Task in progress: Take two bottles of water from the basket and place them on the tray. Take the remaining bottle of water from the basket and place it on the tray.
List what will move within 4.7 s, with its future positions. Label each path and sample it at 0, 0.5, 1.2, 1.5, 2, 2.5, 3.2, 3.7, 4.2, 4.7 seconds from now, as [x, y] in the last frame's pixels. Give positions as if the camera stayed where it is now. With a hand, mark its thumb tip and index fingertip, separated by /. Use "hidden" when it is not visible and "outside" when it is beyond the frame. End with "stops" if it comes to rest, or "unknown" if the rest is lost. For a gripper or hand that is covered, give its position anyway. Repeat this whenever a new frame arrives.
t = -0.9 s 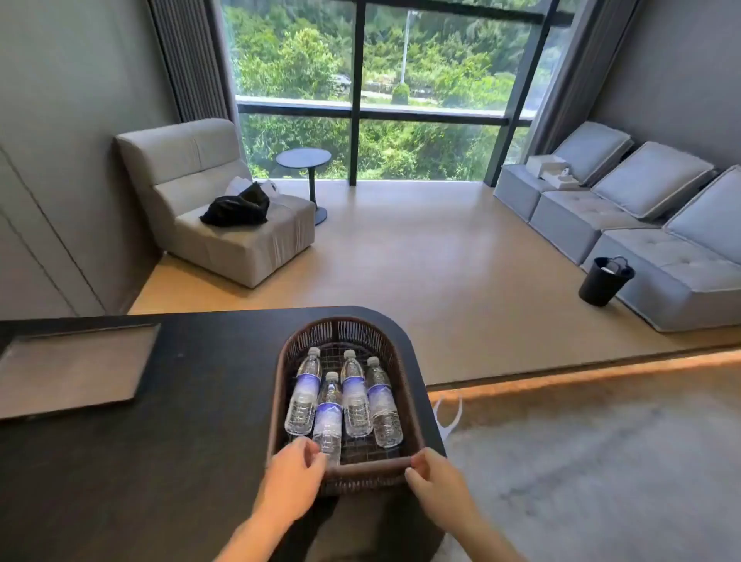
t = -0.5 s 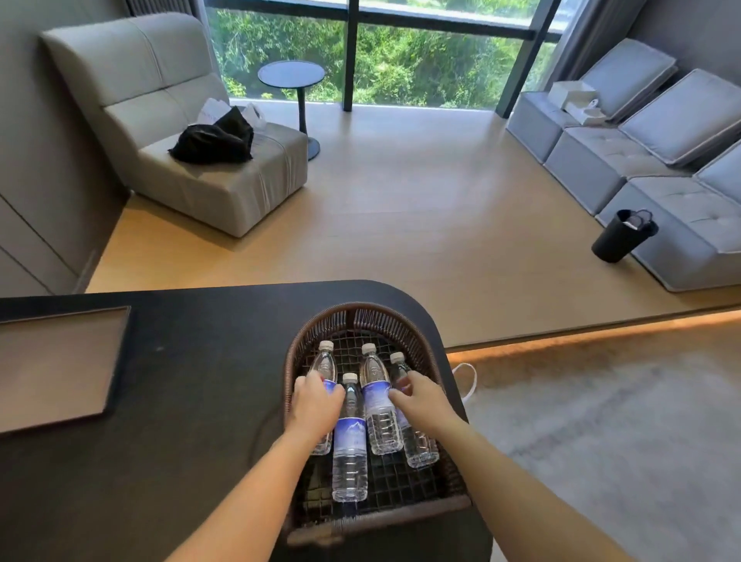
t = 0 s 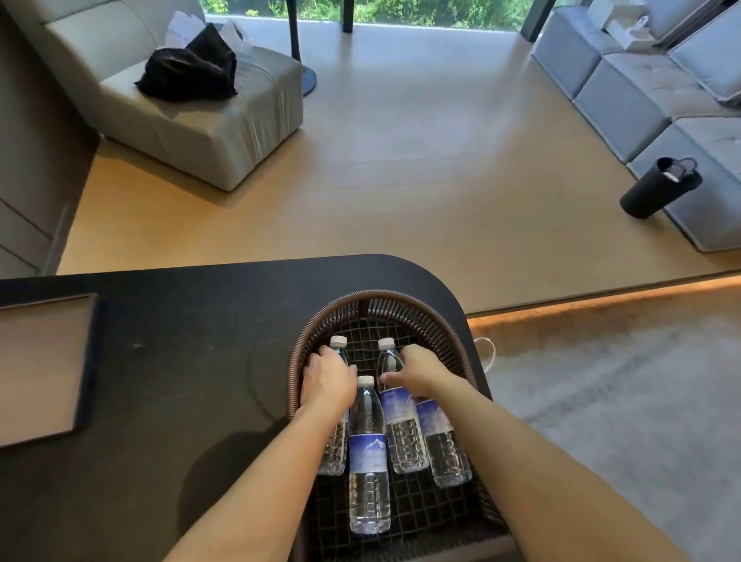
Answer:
clear water bottle with blue label: [336, 408] [341, 415] [335, 504] outside outside outside outside outside stops
clear water bottle with blue label: [399, 408] [407, 420] [439, 524] outside outside outside outside outside outside outside
left hand: [350, 364]/[325, 358] [365, 378]/[341, 373] [364, 533]/[337, 464] outside outside outside outside outside outside outside
right hand: [381, 379]/[396, 372] [389, 400]/[406, 377] [415, 543]/[453, 472] outside outside outside outside outside outside outside

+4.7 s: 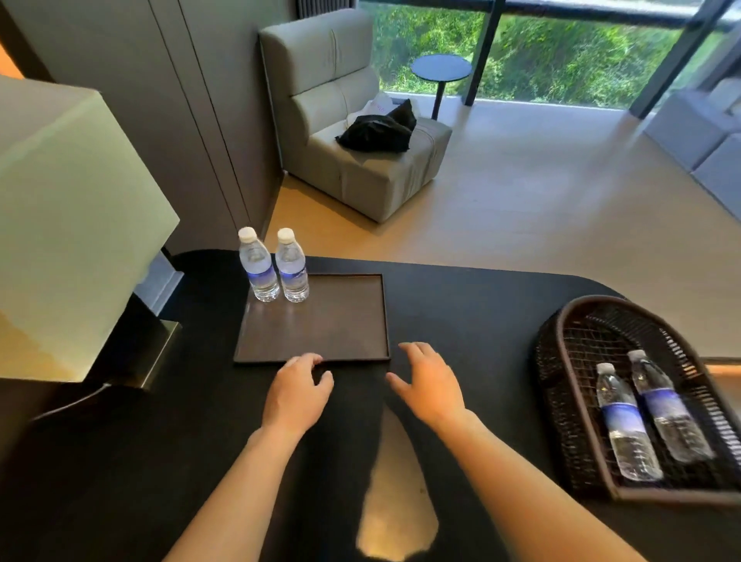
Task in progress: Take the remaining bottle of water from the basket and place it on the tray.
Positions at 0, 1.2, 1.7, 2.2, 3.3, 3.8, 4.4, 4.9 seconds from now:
clear water bottle with blue label: [625, 423] [625, 423] [612, 420] [625, 396] [583, 454] [346, 433] [252, 319] [252, 296]
clear water bottle with blue label: [668, 407] [668, 407] [658, 400] [648, 409] [719, 457] [453, 423] [301, 317] [289, 296]
left hand: [329, 370]/[320, 355] [646, 410]/[621, 399] [631, 402]/[598, 386] [649, 394]/[622, 359] [612, 469]/[598, 407] [371, 438]/[339, 386] [268, 324]/[243, 290] [267, 304]/[244, 274]
right hand: [387, 372]/[400, 342] [711, 419]/[712, 409] [647, 382]/[658, 377] [627, 397]/[641, 382] [697, 466]/outside [440, 439]/[461, 387] [286, 327]/[303, 293] [275, 304]/[295, 274]

